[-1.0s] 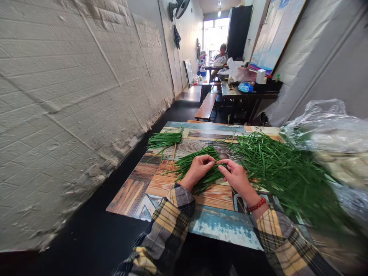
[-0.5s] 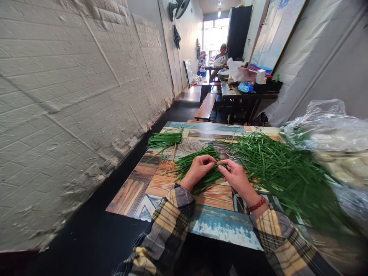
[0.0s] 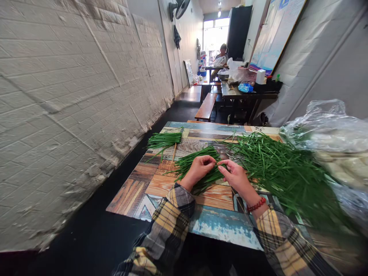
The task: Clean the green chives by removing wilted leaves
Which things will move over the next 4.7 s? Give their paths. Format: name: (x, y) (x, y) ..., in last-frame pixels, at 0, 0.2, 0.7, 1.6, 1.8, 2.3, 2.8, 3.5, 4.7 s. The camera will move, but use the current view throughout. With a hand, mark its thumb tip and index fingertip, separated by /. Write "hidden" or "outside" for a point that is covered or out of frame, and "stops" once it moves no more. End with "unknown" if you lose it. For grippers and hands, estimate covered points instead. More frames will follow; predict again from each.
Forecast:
left hand: (216, 165)/(217, 166) (216, 165)/(217, 167) (213, 163)/(216, 164) (208, 163)/(210, 164) (208, 164)/(212, 162) (215, 163)/(214, 165) stops
right hand: (218, 167)/(217, 166) (218, 167)/(219, 163) (219, 167)/(219, 164) (219, 168)/(219, 164) (219, 167)/(218, 165) (219, 166)/(218, 163) (219, 166)/(218, 162) (219, 166)/(218, 157) (219, 166)/(219, 161)

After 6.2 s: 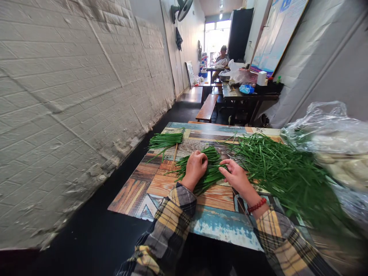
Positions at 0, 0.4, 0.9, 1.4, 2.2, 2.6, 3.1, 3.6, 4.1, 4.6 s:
bunch of green chives on a skewer: (212, 176) (211, 178) (211, 177) (211, 177) (211, 178) (211, 178) (203, 170) (206, 215) outside hidden
left hand: (206, 160)/(207, 162) (213, 163)/(215, 165) (215, 165)/(217, 165) (215, 165)/(218, 165) (215, 165)/(218, 166) (219, 165)/(220, 167) (208, 159)/(206, 162) (213, 204)/(212, 190) unknown
right hand: (220, 168)/(219, 164) (219, 167)/(218, 165) (219, 168)/(218, 165) (219, 168)/(218, 165) (219, 168)/(220, 161) (220, 166)/(221, 163) (230, 162)/(222, 158) (233, 194)/(222, 189) unknown

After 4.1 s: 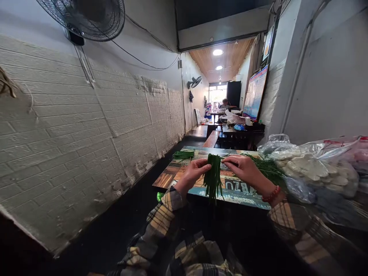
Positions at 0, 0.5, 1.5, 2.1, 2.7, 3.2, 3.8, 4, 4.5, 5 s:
bunch of green chives on a skewer: (213, 175) (220, 173) (232, 153) (230, 158) (220, 161) (222, 158) (222, 158) (222, 159) stops
left hand: (213, 166)/(215, 164) (210, 158)/(211, 156) (234, 146)/(233, 146) (234, 148)/(232, 152) (223, 154)/(224, 153) (221, 150)/(221, 154) (220, 150)/(221, 153) (221, 150)/(221, 153) (221, 150)/(224, 153) (221, 151)/(221, 159)
right hand: (226, 163)/(221, 165) (235, 157)/(230, 158) (240, 148)/(237, 150) (238, 151)/(236, 155) (229, 155)/(228, 159) (232, 153)/(230, 156) (231, 152)/(229, 156) (231, 152)/(229, 156) (229, 153)/(228, 156) (228, 154)/(227, 159)

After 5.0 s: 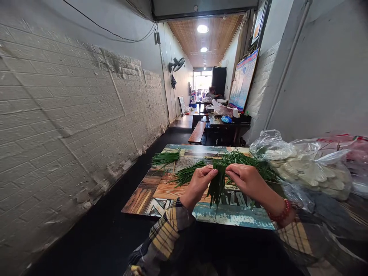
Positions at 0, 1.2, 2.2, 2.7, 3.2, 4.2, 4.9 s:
bunch of green chives on a skewer: (217, 182) (204, 200) (208, 190) (210, 190) (207, 190) (209, 185) (209, 184)
left hand: (219, 170)/(219, 179) (212, 194)/(213, 197) (208, 172)/(209, 173) (208, 175)/(208, 178) (208, 172)/(209, 171) stops
right hand: (227, 172)/(227, 177) (213, 182)/(210, 183) (215, 173)/(214, 179) (215, 175)/(215, 180) (215, 175)/(214, 179) (216, 172)/(213, 171) (215, 173)/(213, 172)

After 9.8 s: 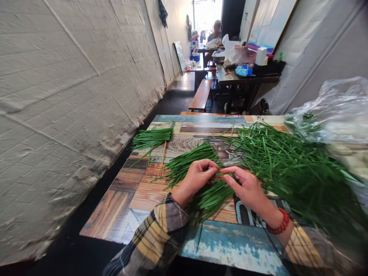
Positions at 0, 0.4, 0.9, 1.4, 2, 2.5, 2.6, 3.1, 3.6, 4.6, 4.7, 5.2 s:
left hand: (221, 169)/(219, 172) (222, 171)/(220, 172) (222, 172)/(221, 172) (219, 171)/(222, 172) (221, 174)/(224, 177) (212, 167)/(214, 169) (213, 176)/(218, 176) (214, 165)/(213, 169) (213, 163)/(213, 162) (220, 174)/(219, 176) (218, 170)/(217, 173) (219, 170)/(219, 173)
right hand: (225, 176)/(221, 174) (225, 176)/(221, 174) (225, 176)/(221, 173) (225, 176)/(222, 163) (226, 175)/(223, 170) (228, 171)/(226, 169) (229, 171)/(227, 169) (229, 171)/(225, 168) (225, 176)/(221, 172) stops

